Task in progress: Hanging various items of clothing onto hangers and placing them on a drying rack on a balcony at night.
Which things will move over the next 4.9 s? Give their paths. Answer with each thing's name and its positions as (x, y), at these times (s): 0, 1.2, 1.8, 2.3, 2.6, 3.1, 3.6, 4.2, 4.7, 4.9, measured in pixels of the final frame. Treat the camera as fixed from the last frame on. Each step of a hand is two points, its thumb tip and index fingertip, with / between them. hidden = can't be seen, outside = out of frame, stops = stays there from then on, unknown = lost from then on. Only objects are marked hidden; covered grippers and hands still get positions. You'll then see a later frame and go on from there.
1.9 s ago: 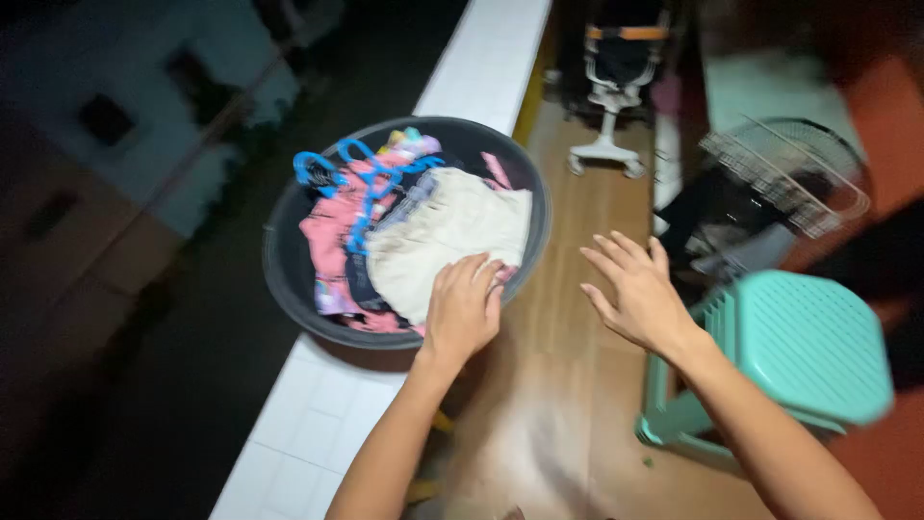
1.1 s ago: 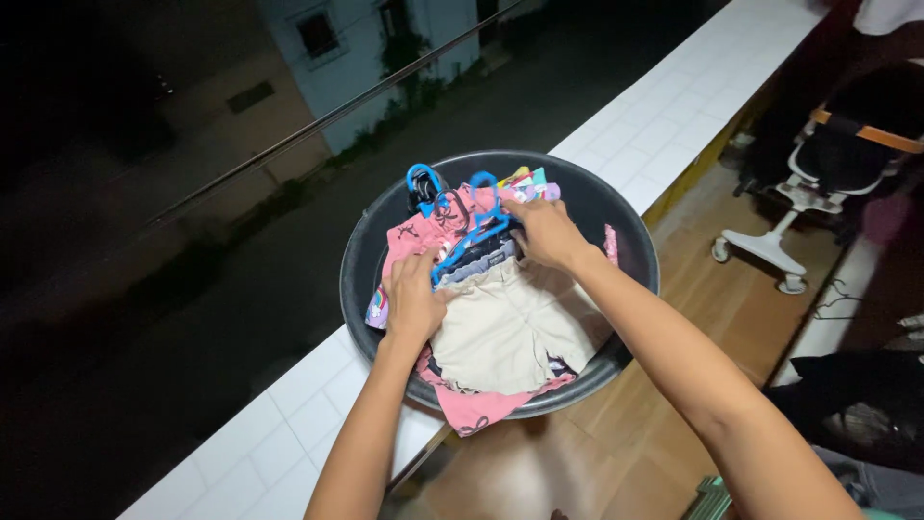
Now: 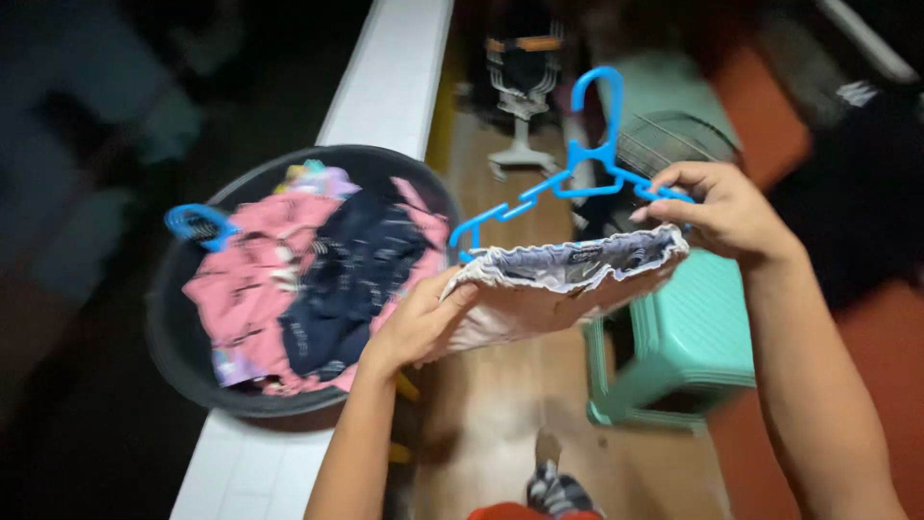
cream shorts on a blue hanger: (563, 292) (761, 488) (808, 492) (787, 457) (777, 449) (773, 445) (762, 465) (742, 456) (765, 482) (788, 504)
left hand: (475, 289)/(491, 279) (680, 422)/(688, 423) (699, 435)/(708, 433) (653, 418)/(690, 416) (692, 455)/(690, 425) (634, 433)/(642, 415) (634, 424)/(655, 414) (625, 428)/(652, 421) (649, 414)/(649, 385) (725, 491)/(727, 410)
right hand: (655, 206)/(650, 199) (855, 444)/(818, 431) (881, 456)/(863, 436) (878, 447)/(863, 433) (885, 449)/(870, 435) (875, 454)/(859, 438) (874, 467)/(851, 447) (850, 459)/(834, 440) (830, 461)/(812, 450) (813, 457)/(793, 441)

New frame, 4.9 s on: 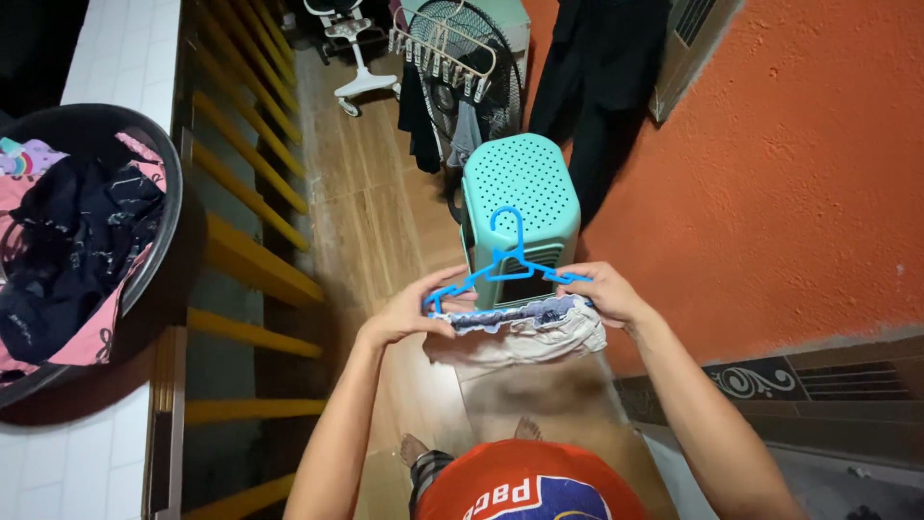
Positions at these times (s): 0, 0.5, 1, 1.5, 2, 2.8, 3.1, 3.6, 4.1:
cream shorts on a blue hanger: (517, 329) (497, 343) (486, 289) (475, 297) (474, 297) (459, 322) (473, 339) (477, 282) (432, 21)
left hand: (452, 335)/(466, 268) (454, 333)/(465, 317) (401, 296)/(404, 273) (397, 310)/(399, 287) (392, 312)/(392, 295) (419, 327)/(430, 306) (418, 329)/(431, 307) (410, 268)/(433, 241) outside
right hand: (564, 286)/(552, 278) (576, 300)/(556, 261) (580, 309)/(550, 286) (553, 328)/(559, 262) (552, 337)/(573, 259) (535, 278)/(529, 231) (534, 291)/(523, 270) (548, 239)/(530, 203) outside

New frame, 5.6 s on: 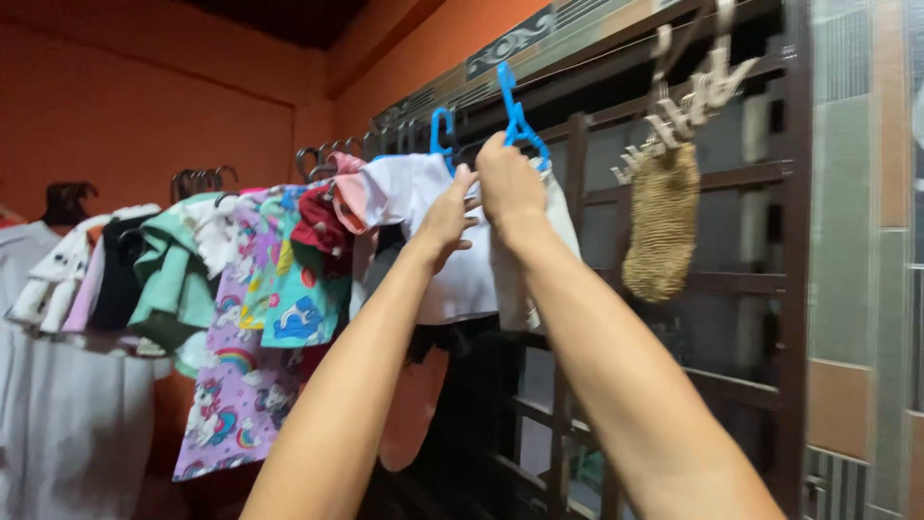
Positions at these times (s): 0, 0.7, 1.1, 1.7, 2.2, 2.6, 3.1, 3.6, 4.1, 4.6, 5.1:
cream shorts on a blue hanger: (541, 238) (520, 250) (469, 291) hidden hidden hidden hidden hidden hidden hidden hidden
left hand: (463, 168)/(478, 171) (428, 183)/(464, 211) (367, 348)/(346, 289) unknown
right hand: (491, 166)/(506, 141) (452, 194)/(480, 157) (393, 368)/(406, 279) unknown

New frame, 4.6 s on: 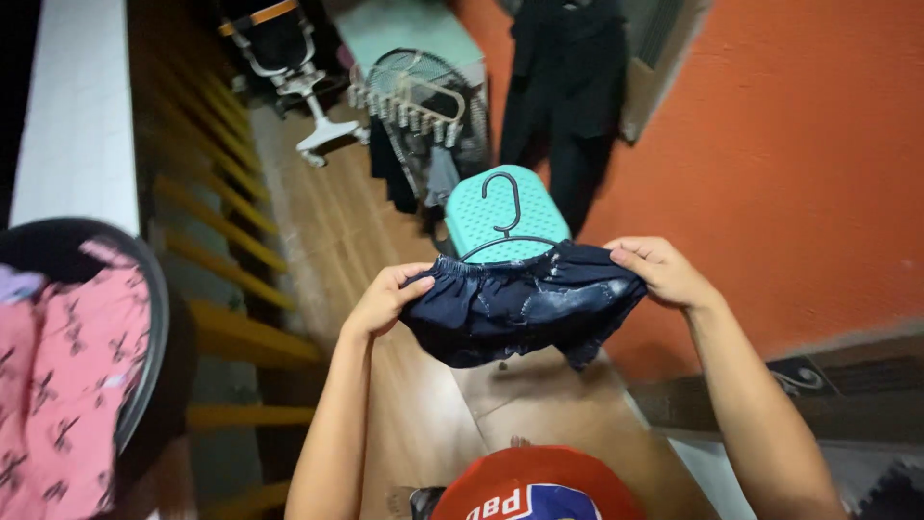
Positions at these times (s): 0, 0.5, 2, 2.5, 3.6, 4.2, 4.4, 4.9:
navy patterned pants on a black hanger: (520, 303) (464, 326) (506, 278) (525, 265) (523, 295) (524, 290) (526, 292) (516, 306)
left hand: (433, 284)/(449, 274) (373, 310)/(386, 304) (432, 375)/(420, 345) (397, 384)/(404, 367) (394, 402)/(368, 362) (396, 417)/(357, 364) (395, 417)/(359, 365) (386, 379)/(363, 354)
right hand: (615, 254)/(595, 261) (543, 275)/(533, 279) (615, 238)/(588, 240) (641, 234)/(619, 235) (630, 275)/(613, 272) (639, 276)/(622, 275) (638, 276)/(623, 275) (598, 280)/(586, 278)

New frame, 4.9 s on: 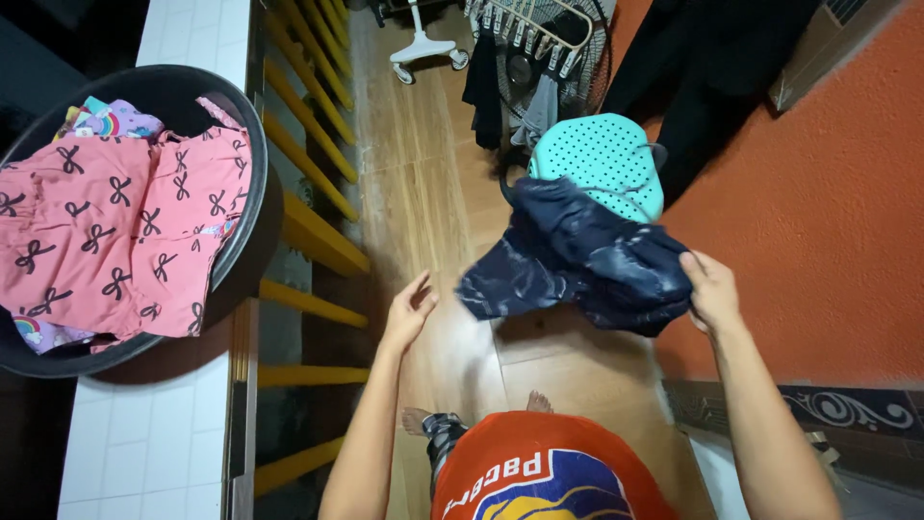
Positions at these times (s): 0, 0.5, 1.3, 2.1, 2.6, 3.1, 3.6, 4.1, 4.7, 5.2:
navy patterned pants on a black hanger: (585, 260) (538, 283) (508, 275) (463, 210) (469, 244) (468, 255) (466, 251) (443, 280) (497, 293) (501, 284)
left hand: (436, 298)/(419, 269) (454, 266)/(467, 245) (430, 258)/(451, 249) (330, 226)/(354, 208) (346, 269)/(361, 256) (344, 276)/(359, 261) (346, 276)/(361, 262) (384, 281)/(401, 269) (400, 288)/(422, 278) (415, 275)/(433, 266)
right hand: (684, 254)/(669, 250) (620, 247)/(603, 247) (629, 234)/(601, 229) (630, 282)/(622, 271) (655, 290)/(639, 269) (628, 319)/(640, 255) (627, 321)/(638, 259) (615, 256)/(626, 230) (579, 241)/(571, 241) (591, 235)/(583, 236)

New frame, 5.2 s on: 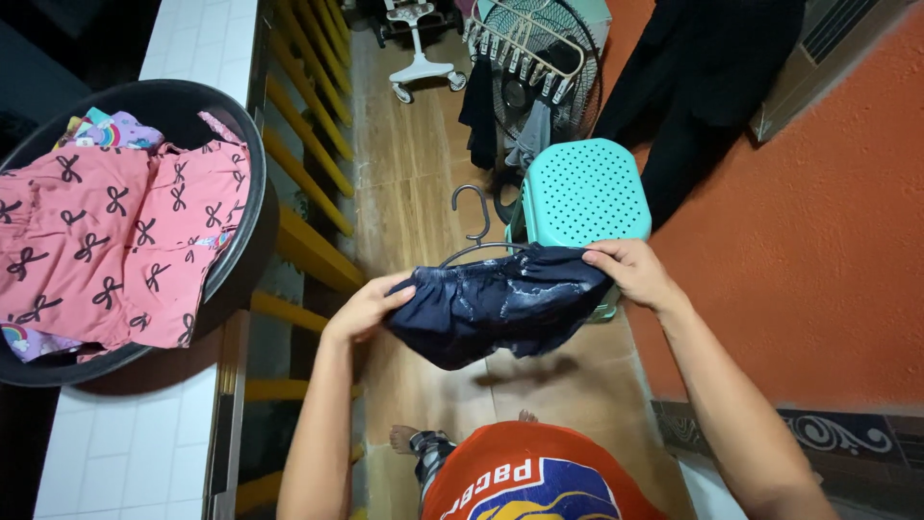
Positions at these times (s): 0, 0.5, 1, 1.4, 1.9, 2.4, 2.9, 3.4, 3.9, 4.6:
navy patterned pants on a black hanger: (498, 303) (479, 186) (443, 90) outside outside outside outside outside outside hidden
left hand: (414, 292)/(432, 283) (529, 227)/(497, 203) (460, 60)/(476, 24) outside outside unknown
right hand: (587, 257)/(580, 258) (532, 277)/(532, 261) (513, 70)/outside outside outside unknown

